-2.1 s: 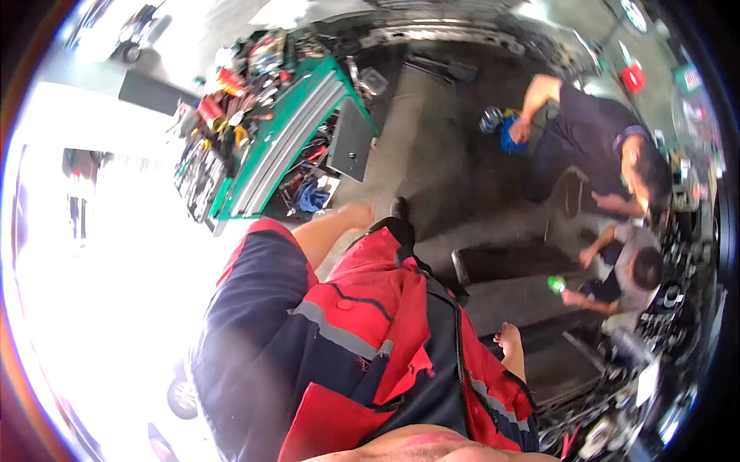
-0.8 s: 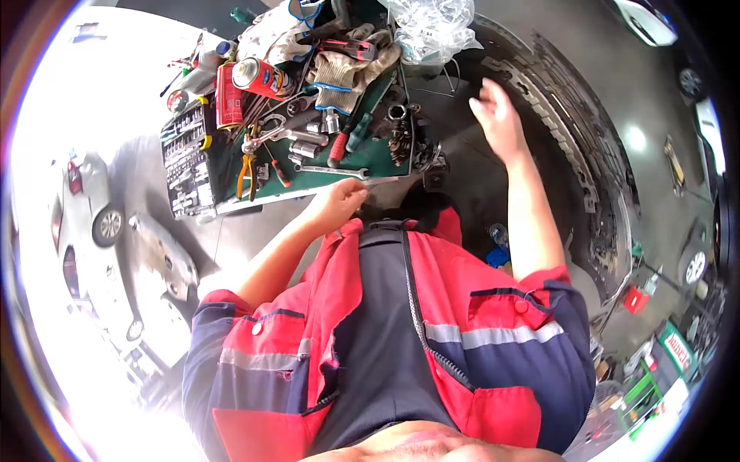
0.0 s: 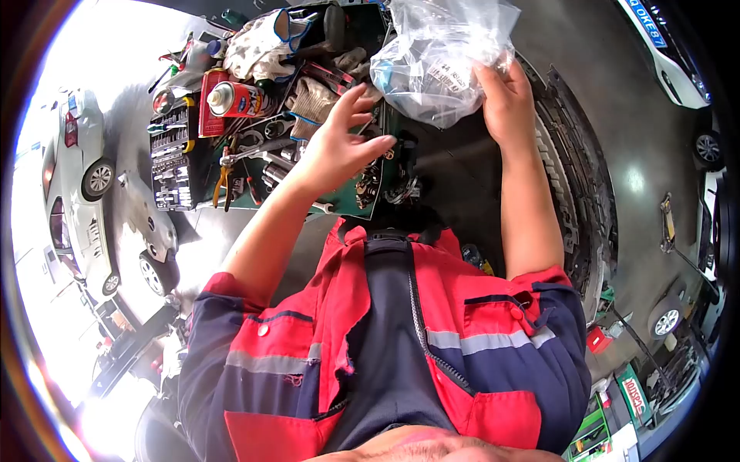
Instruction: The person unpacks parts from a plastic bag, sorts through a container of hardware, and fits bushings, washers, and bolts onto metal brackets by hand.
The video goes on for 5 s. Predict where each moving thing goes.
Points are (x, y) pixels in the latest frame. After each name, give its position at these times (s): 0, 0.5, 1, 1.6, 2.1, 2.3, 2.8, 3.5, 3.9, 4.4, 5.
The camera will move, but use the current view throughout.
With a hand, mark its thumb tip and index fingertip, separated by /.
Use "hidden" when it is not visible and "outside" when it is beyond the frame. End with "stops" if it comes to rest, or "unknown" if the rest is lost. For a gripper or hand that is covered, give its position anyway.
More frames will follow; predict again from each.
clear plastic bag: (439, 60) (468, 73) (428, 71) (264, 166) (253, 140) (249, 145) (262, 143) (241, 160) stops
white oval plastic fitting with holes: hidden hidden hidden hidden hidden hidden hidden hidden hidden (418, 76) (417, 92)
left hand: (381, 130)/(370, 95) (388, 106)/(406, 97) (354, 107)/(384, 91) (272, 153)/(299, 142) (225, 166)/(212, 146) (250, 164)/(243, 140) (255, 152)/(254, 131) (294, 161)/(296, 129) (329, 143)/(340, 121) (363, 122)/(372, 114) (402, 115)/(410, 89)
right hand: (477, 65)/(471, 51) (512, 87)/(509, 78) (478, 38)/(474, 32) (302, 208)/(294, 181) (293, 154)/(282, 141) (276, 148)/(273, 141) (417, 83)/(410, 77) (408, 87)/(406, 90) (408, 88)/(407, 88) (421, 87)/(414, 77) (415, 108)/(416, 91)

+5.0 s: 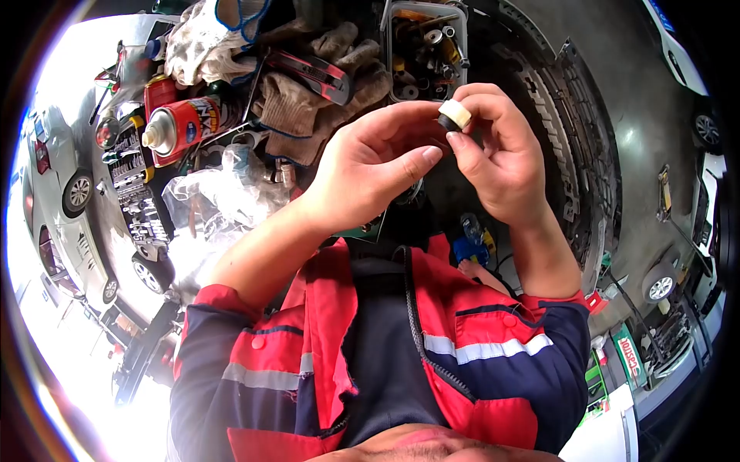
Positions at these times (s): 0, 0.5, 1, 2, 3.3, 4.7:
white oval plastic fitting with holes: (454, 114) (387, 75) (420, 98) (430, 147) (425, 162) hidden
left hand: (433, 153)/(439, 103) (378, 86)/(411, 62) (414, 104)/(447, 82) (425, 159)/(448, 143) (413, 167)/(438, 161) (424, 165)/(435, 162)
right hand: (450, 137)/(456, 114) (520, 116)/(523, 93) (489, 116)/(486, 93) (434, 168)/(439, 145) (424, 84)/(430, 83) (433, 51)/(418, 21)

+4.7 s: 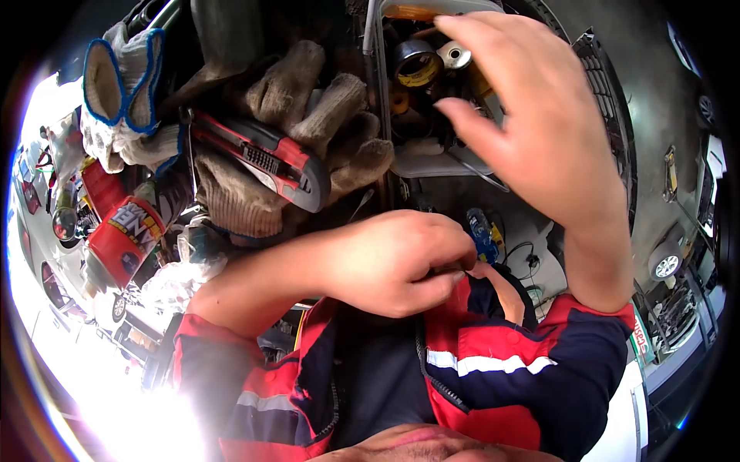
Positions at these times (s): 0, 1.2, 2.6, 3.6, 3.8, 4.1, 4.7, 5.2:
flat metal bracket with stud: hidden hidden (487, 161) (509, 196) (529, 129) (509, 60) (449, 48) (449, 48)
left hand: (449, 278)/(463, 269) (457, 278)/(468, 268) (432, 191)/(468, 154) (464, 235)/(466, 240) (470, 264)/(469, 250) stops
right hand: (470, 91)/(449, 36) (491, 65)/(477, 45) (515, 188)/(520, 157) (527, 194)/(537, 176) (542, 145)/(552, 135) (526, 74)/(530, 60) (477, 125)/(456, 81) (445, 92)/(448, 79)

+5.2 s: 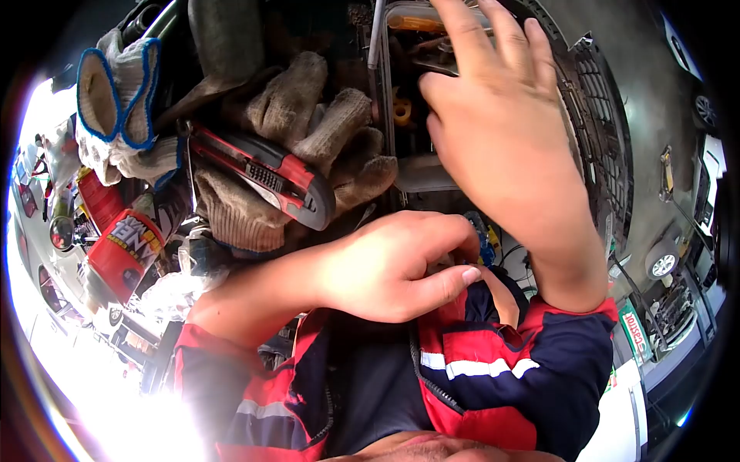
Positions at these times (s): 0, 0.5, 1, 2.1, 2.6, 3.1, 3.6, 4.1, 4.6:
long steel bolt: (503, 104) (503, 104) (503, 104) (503, 104) (503, 104) (519, 103) (553, 150) (515, 63) (503, 48)
right hand: (441, 108)/(445, 94) (426, 86)/(441, 80) (433, 86)/(433, 71) (494, 129)/(511, 80) (502, 151)/(521, 100) (540, 143)/(546, 129) (592, 170)/(593, 153) (541, 61)/(529, 58) (525, 21)/(510, 32)

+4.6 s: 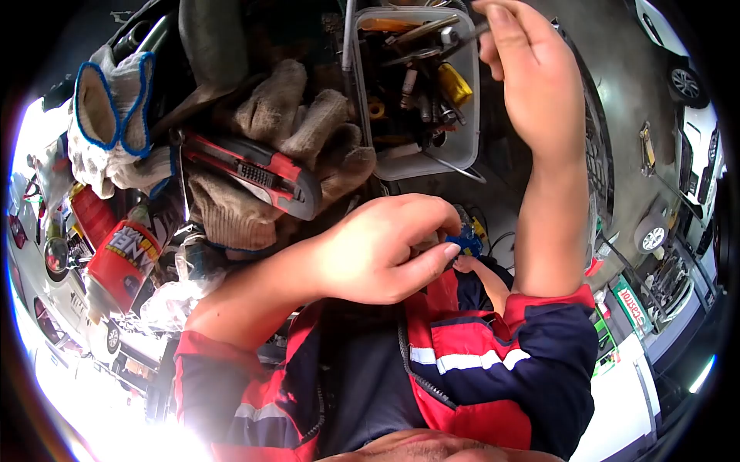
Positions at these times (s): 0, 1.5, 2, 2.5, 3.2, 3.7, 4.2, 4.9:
flat metal bracket with stud: (416, 54) (470, 42) hidden hidden (417, 85) hidden hidden hidden
long steel bolt: (465, 40) hidden hidden hidden (472, 21) stops
right hand: (483, 13)/(471, 25) (494, 49)/(500, 36) (407, 55)/(413, 36) (388, 59)/(387, 40) (489, 63)/(491, 47) (385, 99)/(384, 81) (441, 136)/(448, 122) (402, 85)/(404, 85)

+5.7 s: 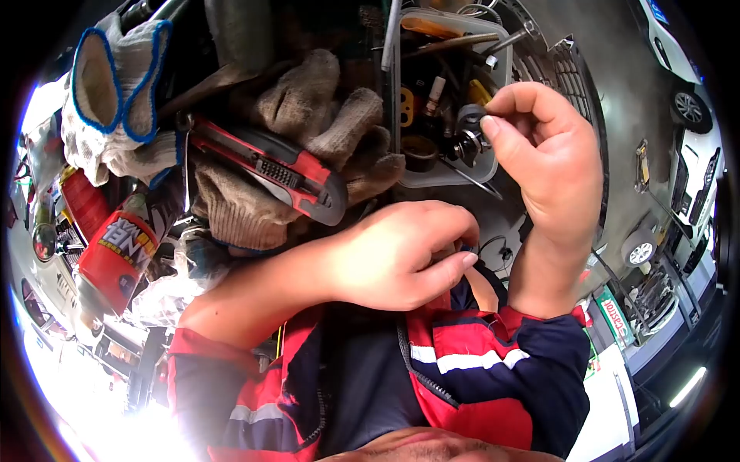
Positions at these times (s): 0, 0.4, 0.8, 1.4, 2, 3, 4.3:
yellow oval plastic fitting with holes: (405, 106) (405, 106) (405, 106) (405, 106) (529, 114) (471, 270) (466, 298)
black rubber bushing: (472, 119) (505, 92) hidden hidden hidden hidden hidden
left hand: (465, 265)/(469, 244) (461, 262)/(470, 245) (462, 263)/(470, 245) (461, 266)/(469, 247) (460, 265)/(470, 245) (469, 296)/(473, 259) (460, 323)/(461, 292)
right hand: (486, 123)/(489, 110) (514, 105)/(518, 85) (471, 105)/(476, 100) (441, 98)/(443, 97) (523, 140)/(533, 111) (451, 117)/(452, 117) (427, 114)/(431, 103)

